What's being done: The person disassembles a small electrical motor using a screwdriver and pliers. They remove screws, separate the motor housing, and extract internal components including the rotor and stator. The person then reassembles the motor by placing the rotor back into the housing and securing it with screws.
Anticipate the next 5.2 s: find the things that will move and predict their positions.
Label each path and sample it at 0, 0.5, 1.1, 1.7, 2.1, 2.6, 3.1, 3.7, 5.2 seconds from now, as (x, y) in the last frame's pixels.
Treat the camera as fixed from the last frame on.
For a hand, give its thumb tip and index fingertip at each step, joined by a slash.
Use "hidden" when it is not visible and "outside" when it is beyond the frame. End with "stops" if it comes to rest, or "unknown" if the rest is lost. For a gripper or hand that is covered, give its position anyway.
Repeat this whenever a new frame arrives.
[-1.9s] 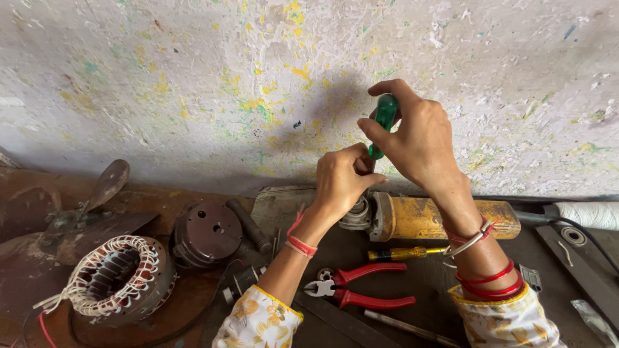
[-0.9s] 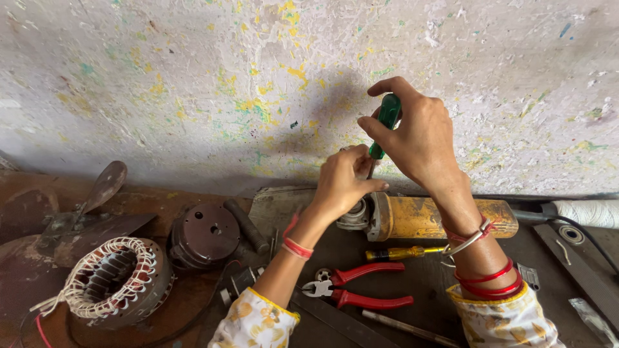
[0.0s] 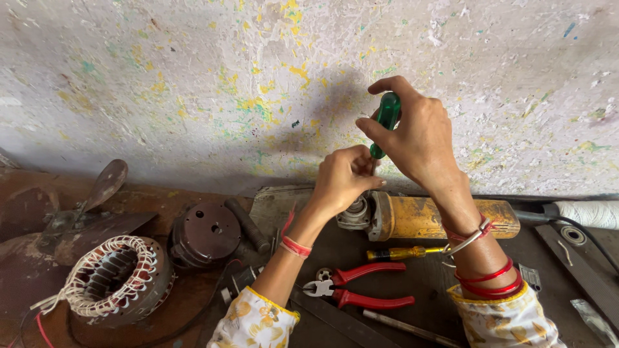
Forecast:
green-handled screwdriver: (384, 130) (396, 132) (432, 124) (466, 118) (414, 132) (356, 150) (356, 150) (359, 148) (352, 146)
left hand: (379, 184)/(371, 171) (367, 196)/(370, 178) (361, 187)/(369, 179) (420, 251)/(420, 239) (332, 164)/(341, 157) (333, 183)/(344, 178) (329, 183)/(345, 178) (337, 182)/(344, 181) (349, 186)/(350, 181)
right hand: (362, 124)/(376, 93) (382, 103)/(396, 85) (426, 82)/(440, 63) (472, 72)/(487, 58) (401, 95)/(418, 74) (338, 127)/(353, 111) (340, 126)/(353, 109) (344, 122)/(360, 110) (349, 108)/(360, 94)

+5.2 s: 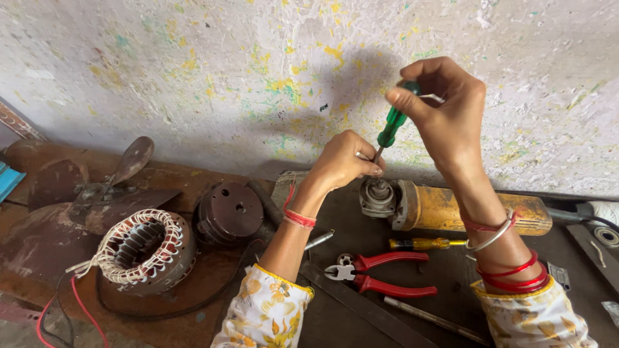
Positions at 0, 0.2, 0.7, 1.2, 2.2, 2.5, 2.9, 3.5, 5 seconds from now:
green-handled screwdriver: (391, 129) (391, 137) (383, 131) (391, 132) (384, 143) (395, 139) (391, 140) (387, 139) (384, 134)
left hand: (378, 172)/(379, 167) (378, 174)/(378, 169) (378, 171)/(377, 168) (379, 173)/(380, 167) (369, 180)/(369, 170) (380, 220)/(375, 179) (406, 213)/(384, 186) (407, 213)/(383, 189) (373, 168)/(373, 163)
right hand: (392, 89)/(403, 75) (426, 65)/(404, 96) (394, 67)/(382, 97) (396, 91)/(391, 75) (411, 64)/(400, 91) (419, 59)/(406, 85) (404, 71)/(390, 78) (396, 67)/(385, 79) (369, 115)/(373, 79)

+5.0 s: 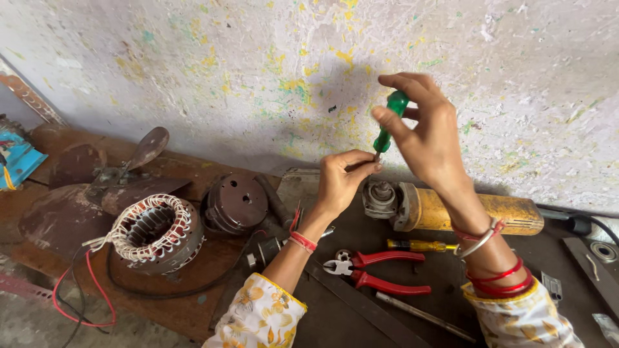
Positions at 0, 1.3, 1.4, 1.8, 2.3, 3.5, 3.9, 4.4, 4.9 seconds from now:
green-handled screwdriver: (387, 130) (385, 129) (391, 129) (391, 127) (381, 129) (387, 136) (352, 140) (389, 135) (393, 140)
left hand: (376, 165)/(377, 161) (376, 171)/(375, 166) (377, 173)/(373, 168) (380, 171)/(382, 163) (378, 171)/(374, 169) (380, 173)/(378, 165) (371, 169)/(363, 168) (381, 171)/(384, 164) (380, 175)/(374, 168)
right hand: (375, 112)/(380, 80) (372, 120)/(387, 74) (367, 126)/(390, 85) (380, 127)/(408, 72) (361, 136)/(381, 99) (361, 129)/(379, 94) (362, 135)/(373, 96) (366, 129)/(395, 79) (357, 140)/(386, 110)

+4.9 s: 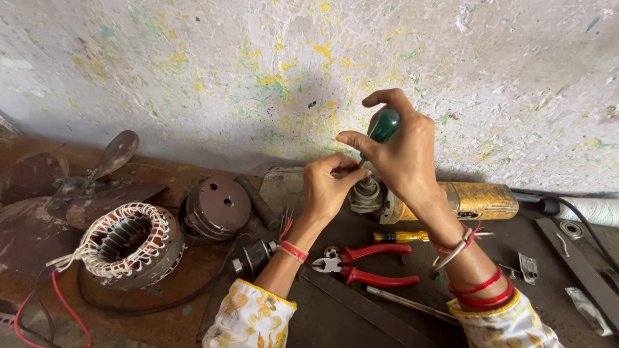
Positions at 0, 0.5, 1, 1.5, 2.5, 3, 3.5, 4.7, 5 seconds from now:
green-handled screwdriver: (377, 135) (355, 125) (362, 122) (378, 130) (380, 126) (374, 121) (373, 116) (395, 113) (404, 109)
left hand: (365, 171)/(358, 165) (360, 164)/(356, 161) (360, 167)/(351, 164) (361, 170)/(357, 159) (366, 169)/(358, 159) (365, 165)/(359, 156) (365, 164)/(362, 155) (348, 179)/(356, 155) (353, 178)/(356, 159)
right hand: (341, 137)/(369, 105) (349, 132)/(362, 113) (350, 130)/(360, 114) (354, 126)/(369, 90) (358, 125)/(374, 101) (356, 131)/(370, 103) (356, 130)/(368, 96) (390, 111)/(402, 76) (396, 107)/(410, 71)

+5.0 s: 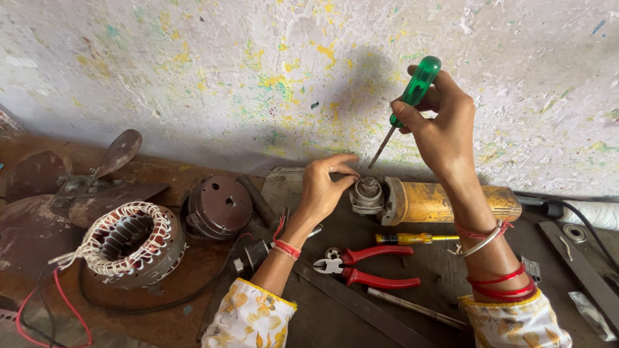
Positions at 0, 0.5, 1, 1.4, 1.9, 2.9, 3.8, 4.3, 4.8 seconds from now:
green-handled screwdriver: (405, 108) (451, 96) (470, 119) (450, 153) (422, 232) (416, 245) stops
grinder spindle and gear assembly: (368, 190) (368, 190) (368, 190) (368, 190) (368, 190) (364, 189) (364, 193) (366, 189) (379, 170)
small dark screw: (357, 178) (379, 206) (403, 236) (424, 263) stops
left hand: (355, 178)/(357, 158) (393, 195)/(392, 183) (438, 260)/(438, 251) (380, 177)/(376, 181) (354, 168)/(356, 160) (371, 218)/(369, 170) (374, 222)/(364, 191) (374, 222)/(370, 170) (354, 207)/(356, 147)
right hand: (396, 107)/(411, 71) (441, 93)/(457, 54) (462, 115)/(471, 95) (441, 148)/(444, 133) (426, 242)/(407, 218) (366, 185)/(368, 174) (354, 189)/(378, 186) (359, 182)/(372, 179) (387, 151)/(377, 156)

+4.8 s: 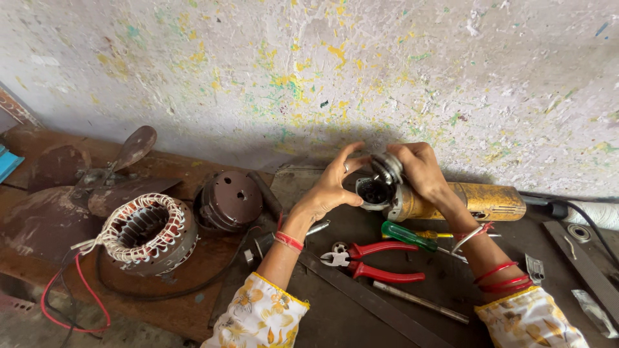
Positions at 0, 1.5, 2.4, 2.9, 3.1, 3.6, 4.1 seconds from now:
grinder spindle and gear assembly: (386, 168) (398, 170) (388, 164) (371, 150) stops
left hand: (361, 204)/(365, 144) (404, 194)/(369, 135) (395, 184)/(353, 132) (378, 170)/(337, 132) stops
right hand: (394, 149)/(385, 154) (403, 168)/(398, 156) (396, 145)/(385, 153) (395, 155)/(389, 148) (387, 164)/(385, 155) (396, 144)/(384, 154) (390, 157)/(382, 156)

